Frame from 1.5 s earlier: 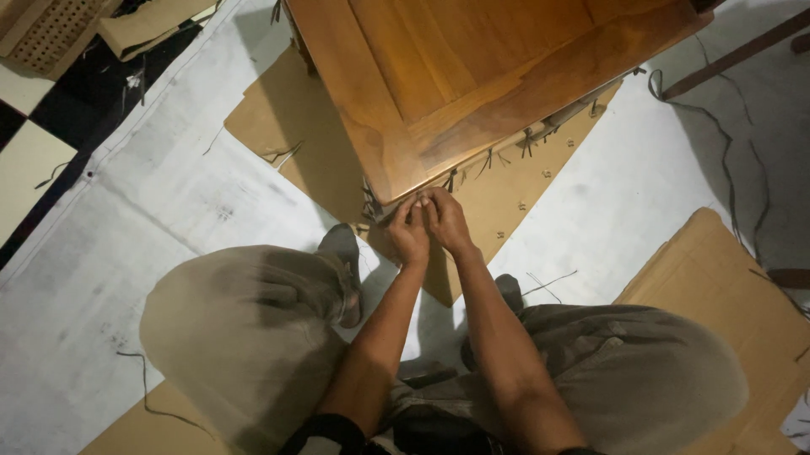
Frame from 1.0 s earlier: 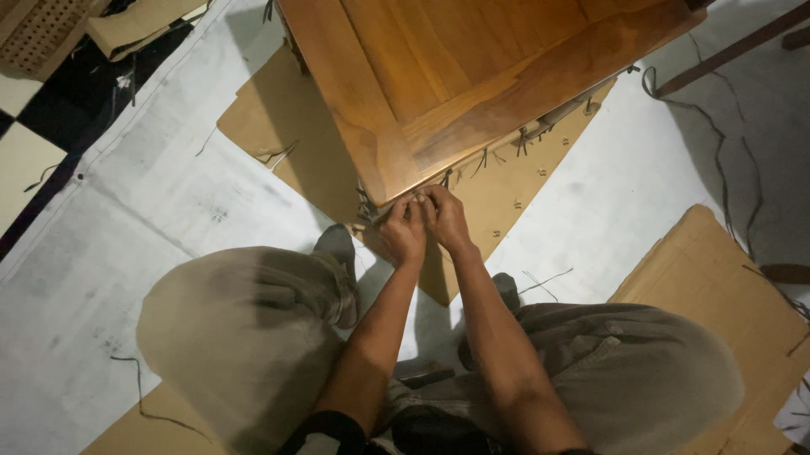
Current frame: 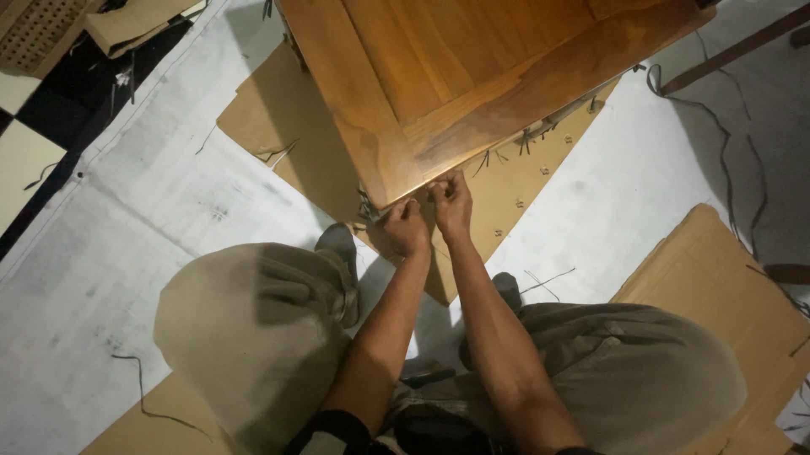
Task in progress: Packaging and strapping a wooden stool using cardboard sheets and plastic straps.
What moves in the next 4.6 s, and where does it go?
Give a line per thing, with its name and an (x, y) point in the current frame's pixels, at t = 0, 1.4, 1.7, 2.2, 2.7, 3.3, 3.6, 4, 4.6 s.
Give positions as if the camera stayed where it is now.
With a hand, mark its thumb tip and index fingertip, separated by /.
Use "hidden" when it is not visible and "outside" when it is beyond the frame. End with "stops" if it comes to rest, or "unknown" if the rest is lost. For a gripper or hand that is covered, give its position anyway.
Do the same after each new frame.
wooden chair with wrapped legs: (475, 57) (463, 48) (461, 39) (459, 26) outside outside outside outside (503, 20)
large flat cardboard sheet with staples: (411, 190) (411, 190) (411, 190) (411, 190) (432, 166) (441, 146) (463, 152) (466, 175) (548, 192)
left hand: (412, 199)/(410, 197) (345, 209)/(342, 205) (299, 150)/(307, 127) (373, 107)/(335, 95) (412, 42)/(414, 46) outside (445, 14)/(430, 10) (472, 92)/(433, 117) (506, 175)/(450, 177)
right hand: (434, 184)/(437, 181) (522, 137)/(520, 121) (509, 127)/(530, 115) (493, 128)/(523, 104) (631, 45)/(616, 42) (664, 36)/(660, 26) (703, 47)/(690, 37) (733, 84)/(731, 54) (750, 127)/(745, 101)

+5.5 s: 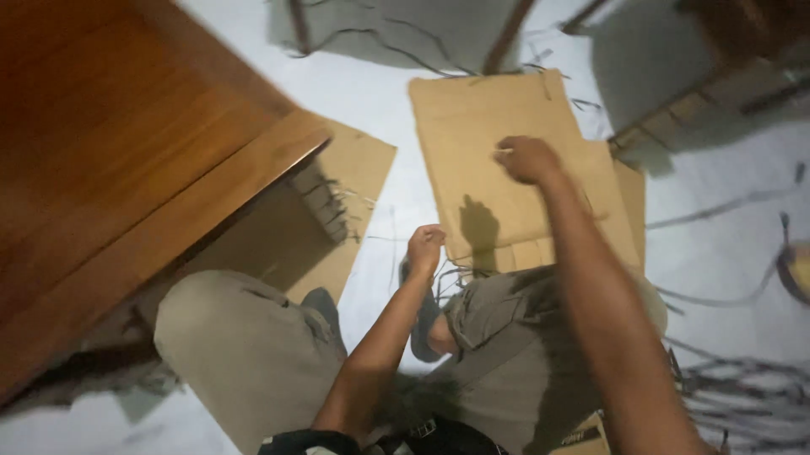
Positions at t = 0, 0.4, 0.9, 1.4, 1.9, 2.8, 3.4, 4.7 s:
creased square cardboard sheet: (496, 164) (521, 156) (534, 164) (526, 187) (488, 129) (4, 297) outside outside
left hand: (443, 232)/(439, 227) (462, 244)/(457, 242) (457, 244)/(453, 242) (465, 211)/(458, 200) (429, 263)/(426, 243) (255, 367)/(255, 354) outside (92, 349)/(77, 281)
right hand: (500, 155)/(500, 147) (490, 243)/(504, 252) (498, 225)/(495, 230) (488, 259)/(486, 250) (470, 297)/(461, 275) (294, 202)/(301, 151) (210, 114)/(219, 67) (252, 211)/(189, 184)

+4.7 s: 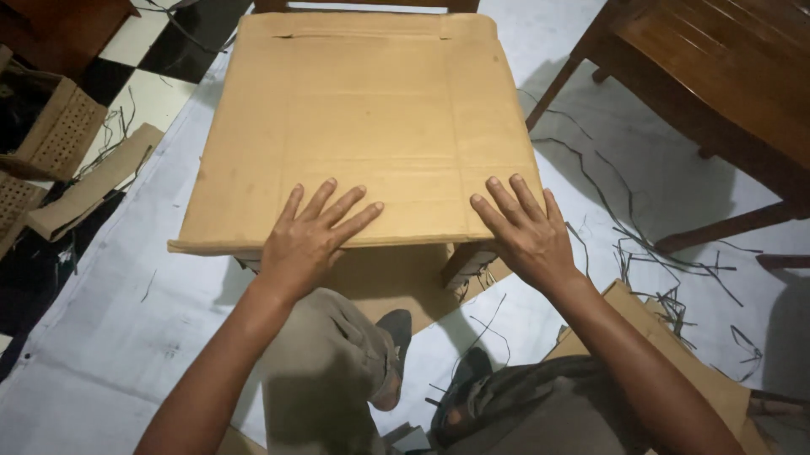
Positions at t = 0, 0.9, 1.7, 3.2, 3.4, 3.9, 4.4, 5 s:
creased square cardboard sheet: (361, 133) (335, 147) (424, 151) stops
left hand: (338, 251)/(376, 209) (571, 290)/(573, 286) outside outside outside outside outside outside
right hand: (485, 237)/(475, 197) (511, 276)/(508, 228) outside outside outside outside outside outside

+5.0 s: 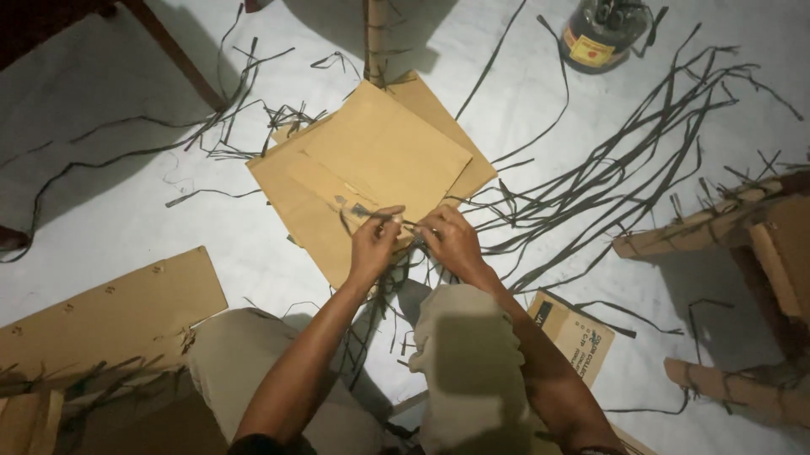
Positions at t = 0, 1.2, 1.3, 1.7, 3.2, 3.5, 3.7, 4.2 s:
black plastic strap: (408, 225) (191, 276) (165, 293) outside outside outside outside outside
left hand: (401, 220)/(400, 212) (151, 316)/(150, 304) (122, 335)/(117, 328) outside outside outside outside outside
right hand: (423, 230)/(421, 225) (198, 267)/(183, 259) (165, 294)/(151, 289) outside outside outside outside outside

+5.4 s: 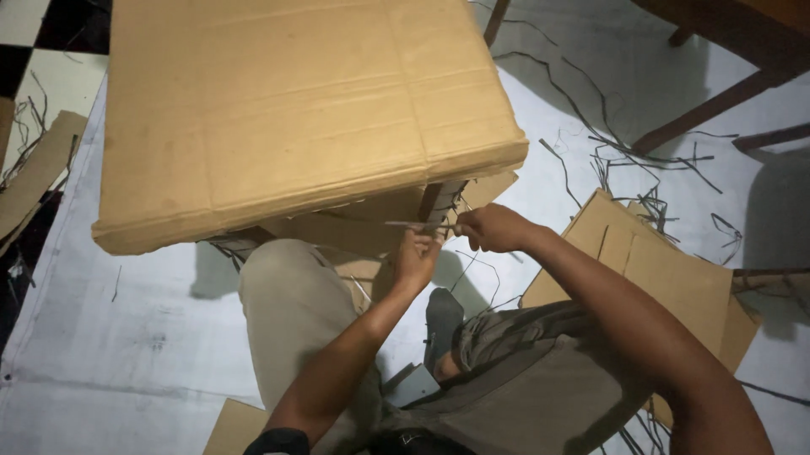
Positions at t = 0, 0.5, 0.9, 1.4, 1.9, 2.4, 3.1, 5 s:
black plastic strap: (433, 226) (460, 241) (492, 224) (506, 260) (533, 257) (533, 257) (533, 257) hidden
black plastic strap: hidden hidden hidden hidden hidden outside (641, 424) (412, 269)
left hand: (440, 241)/(425, 230) (390, 225)/(386, 227) (416, 245)/(420, 249) (508, 303)/(501, 310) (576, 374)/(568, 380) (555, 392)/(555, 397) (566, 378)/(566, 380) (265, 265)/(265, 265)
right hand: (462, 229)/(459, 232) (519, 247)/(515, 246) (576, 240)/(580, 238) (610, 246)/(610, 232) (589, 400)/(586, 395) (608, 449)/(615, 443) (633, 412)/(635, 415) (372, 224)/(370, 224)

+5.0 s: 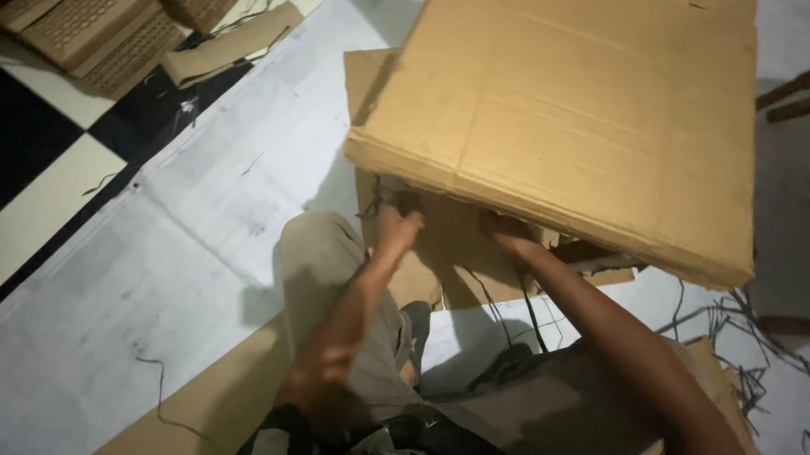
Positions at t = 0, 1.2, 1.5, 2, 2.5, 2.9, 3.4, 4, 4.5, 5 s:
black plastic strap: (525, 297) (524, 282) (569, 290) (552, 297) (544, 307) (542, 318) (579, 362) (630, 348) (671, 357) (675, 350)
left hand: (418, 215)/(412, 216) (392, 192)/(411, 204) (488, 221)/(499, 224) (560, 287)/(551, 270) (520, 255)/(512, 264) (514, 240)/(504, 243) (528, 230)/(511, 233) (520, 229)/(498, 228) (437, 222)/(426, 222) (254, 53)/(258, 62)
right hand: (494, 235)/(488, 234) (486, 221)/(495, 226) (524, 234)/(535, 248) (548, 241)/(544, 252) (568, 262)/(562, 270) (627, 264)/(627, 262) (663, 231)/(675, 205) (744, 210)/(746, 196) (727, 206)/(734, 192) (739, 200)/(728, 196)

